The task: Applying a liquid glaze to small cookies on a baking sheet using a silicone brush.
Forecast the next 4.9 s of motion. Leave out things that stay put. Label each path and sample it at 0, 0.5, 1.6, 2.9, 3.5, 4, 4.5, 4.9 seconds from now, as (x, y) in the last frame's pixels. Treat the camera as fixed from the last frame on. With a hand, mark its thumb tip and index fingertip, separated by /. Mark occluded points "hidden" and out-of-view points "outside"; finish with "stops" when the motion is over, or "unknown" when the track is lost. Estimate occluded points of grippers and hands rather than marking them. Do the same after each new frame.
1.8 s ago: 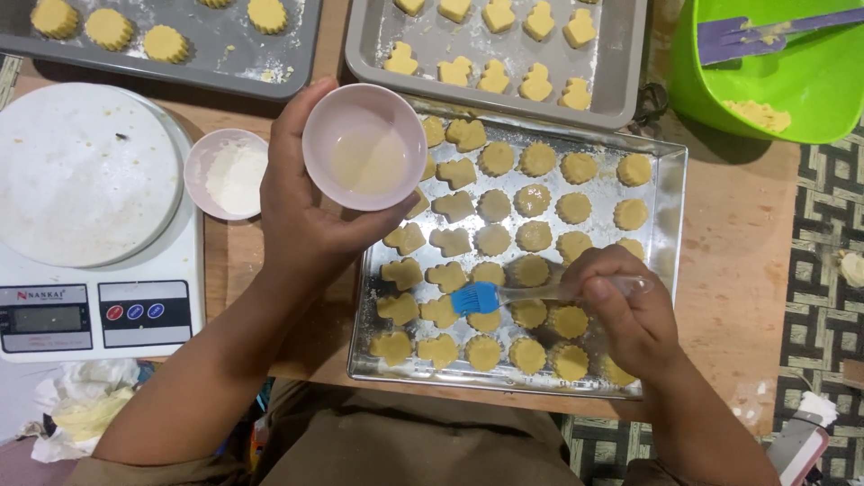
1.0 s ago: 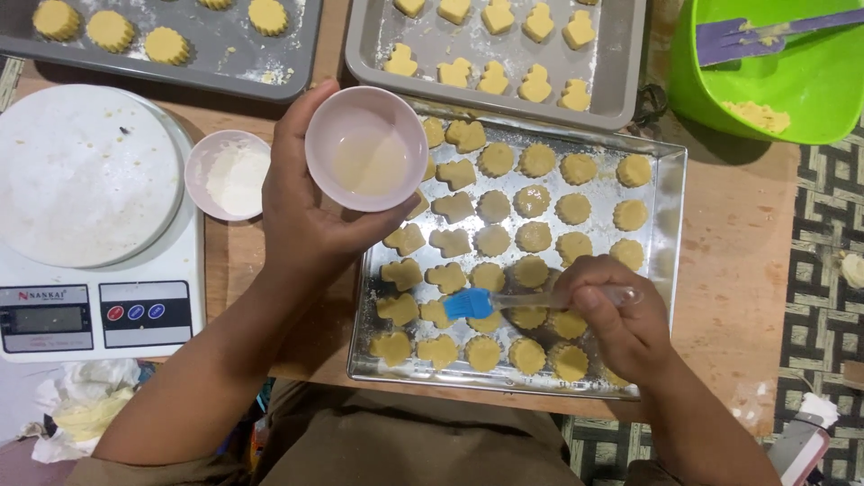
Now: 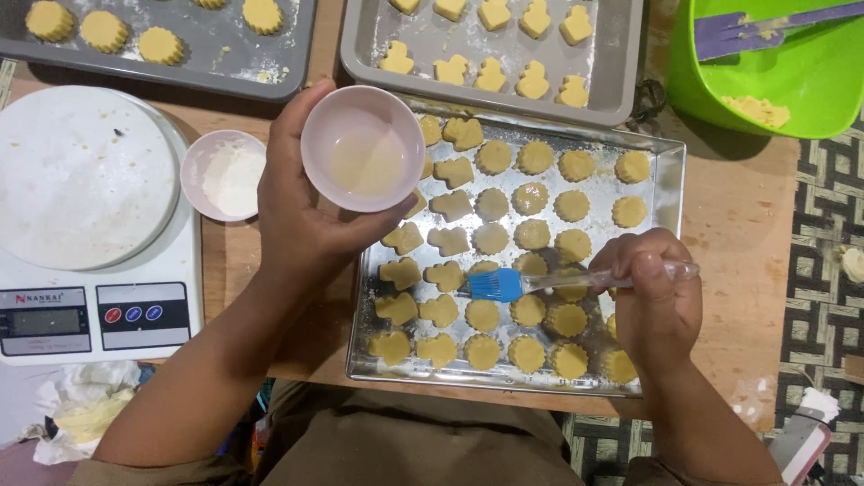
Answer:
small pink cup of glaze: (362, 150) (369, 152) (445, 241) (445, 244) (445, 244) (442, 236) stops
blue silicone brush with clear handle: (581, 278) (592, 266) (580, 282) (537, 269) stops
left hand: (406, 205)/(324, 90) (410, 207)/(338, 92) (446, 285)/(450, 194) (446, 291)/(451, 195) (444, 293)/(449, 194) (447, 287)/(445, 186) stops
right hand: (643, 255)/(622, 276) (662, 251)/(641, 264) (630, 316)/(620, 287) (568, 318)/(569, 308) (566, 313)/(568, 309) (574, 326)/(576, 320) (560, 321)/(559, 311) (568, 320)/(568, 308)

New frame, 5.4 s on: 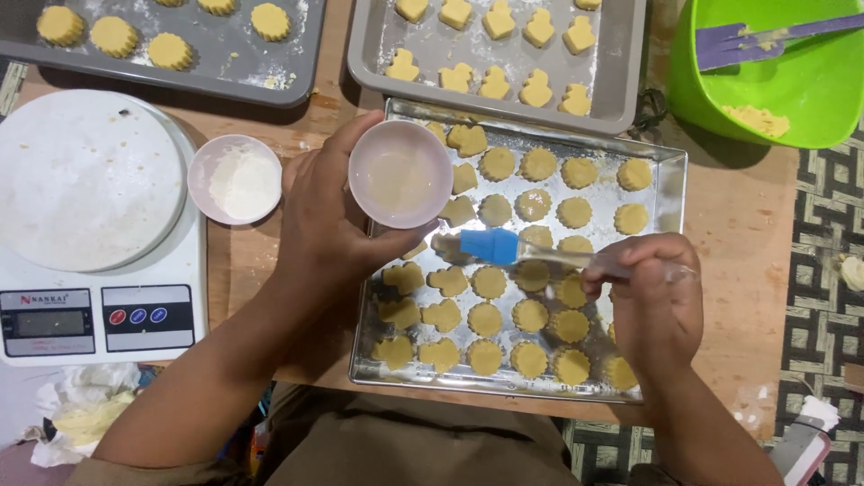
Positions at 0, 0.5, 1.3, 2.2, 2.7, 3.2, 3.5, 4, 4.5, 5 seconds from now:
blue silicone brush with clear handle: (575, 259) (550, 276) (544, 286) (535, 292) (546, 281) (533, 292) (535, 300) (538, 301) (548, 298) (561, 295)
right hand: (648, 263)/(629, 261) (606, 269)/(589, 272) (590, 276)/(574, 280) (581, 294)/(562, 290) (594, 286)/(577, 279) (569, 325)/(558, 305) (563, 325)/(552, 315) (569, 322)/(554, 315) (578, 321)/(564, 312) (593, 309)/(576, 305)

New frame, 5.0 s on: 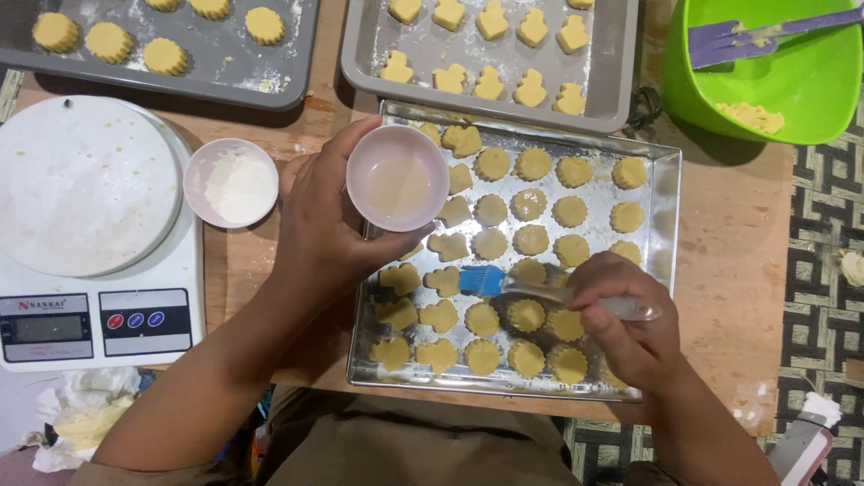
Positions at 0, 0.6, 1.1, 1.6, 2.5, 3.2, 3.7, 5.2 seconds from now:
blue silicone brush with clear handle: (558, 294) (553, 286) (545, 301) (543, 300) (540, 297) (564, 270) (544, 284) (569, 267)
left hand: (427, 233)/(375, 128) (427, 233)/(375, 127) (428, 234)/(374, 127) (428, 233)/(374, 127) (428, 233)/(376, 127) (418, 229)/(360, 117) stops
right hand: (590, 308)/(572, 304) (587, 296)/(571, 295) (583, 314)/(565, 314) (577, 310)/(559, 310) (574, 304)/(556, 305) (609, 285)/(595, 267) (576, 286)/(565, 275) (601, 275)/(592, 265)

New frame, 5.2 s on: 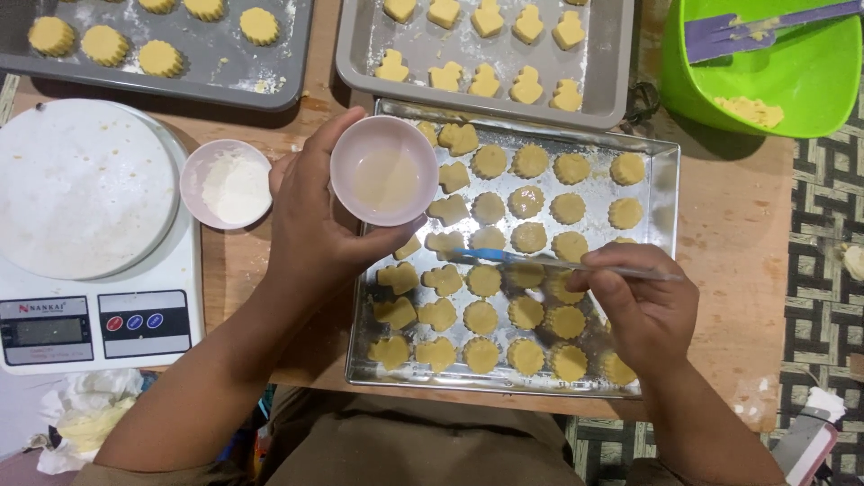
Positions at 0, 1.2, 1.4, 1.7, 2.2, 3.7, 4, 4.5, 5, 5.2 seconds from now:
blue silicone brush with clear handle: (567, 265) (522, 302) (548, 294) (530, 302) (540, 301) (553, 290) (527, 290) (523, 290) (522, 301) (542, 287)
right hand: (599, 272)/(590, 263) (546, 329)/(537, 315) (572, 297)/(556, 299) (562, 314)/(544, 311) (572, 306)/(549, 306) (583, 289)/(558, 296) (557, 301)/(535, 297) (555, 301)/(533, 296) (554, 309)/(532, 309) (575, 284)/(552, 291)

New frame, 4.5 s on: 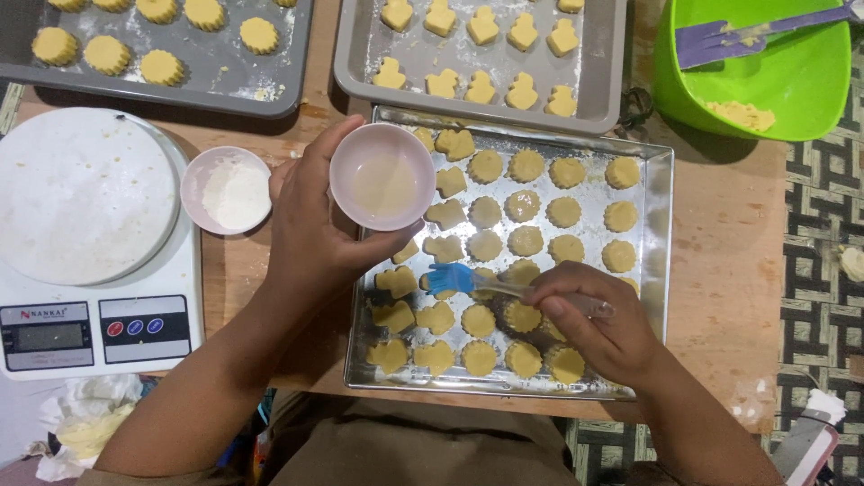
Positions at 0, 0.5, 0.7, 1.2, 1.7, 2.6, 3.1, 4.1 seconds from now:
blue silicone brush with clear handle: (520, 292) (519, 303) (539, 288) (544, 285) (537, 289) (530, 304) (524, 306) (529, 293)
right hand: (551, 302)/(530, 298) (550, 310)/(529, 310) (571, 285)/(548, 293) (576, 276)/(553, 291) (569, 287)/(548, 295) (568, 313)/(542, 310) (552, 316)/(531, 315) (565, 295)/(541, 300)

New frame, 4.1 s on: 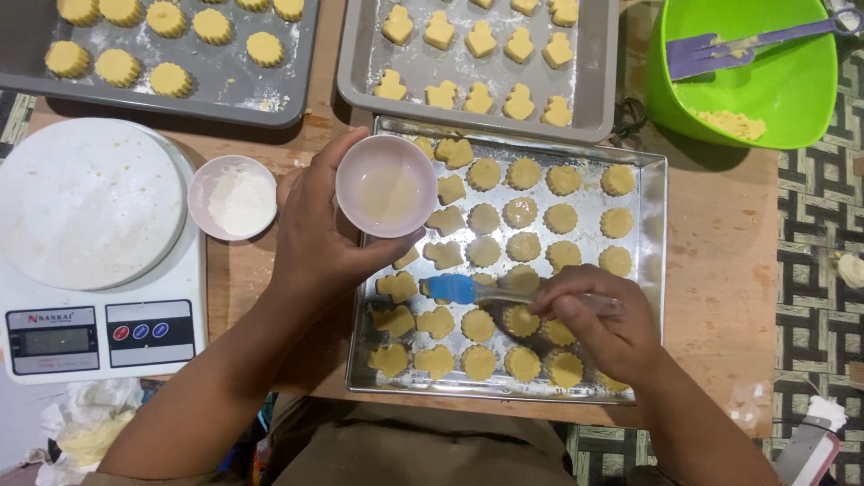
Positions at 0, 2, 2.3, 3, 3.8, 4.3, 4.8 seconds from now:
small pink cup of glaze: (386, 186) (385, 191) (391, 191) (396, 194) (408, 218) (420, 229) (422, 233)
blue silicone brush with clear handle: (527, 297) hidden (685, 208) (586, 189) (531, 200) (562, 217) (561, 225)
left hand: (418, 241)/(363, 138) (413, 242)/(361, 130) (420, 250)/(371, 136) (424, 249)/(376, 140) (431, 270)/(398, 155) (433, 281)/(416, 170) (434, 284)/(420, 171)

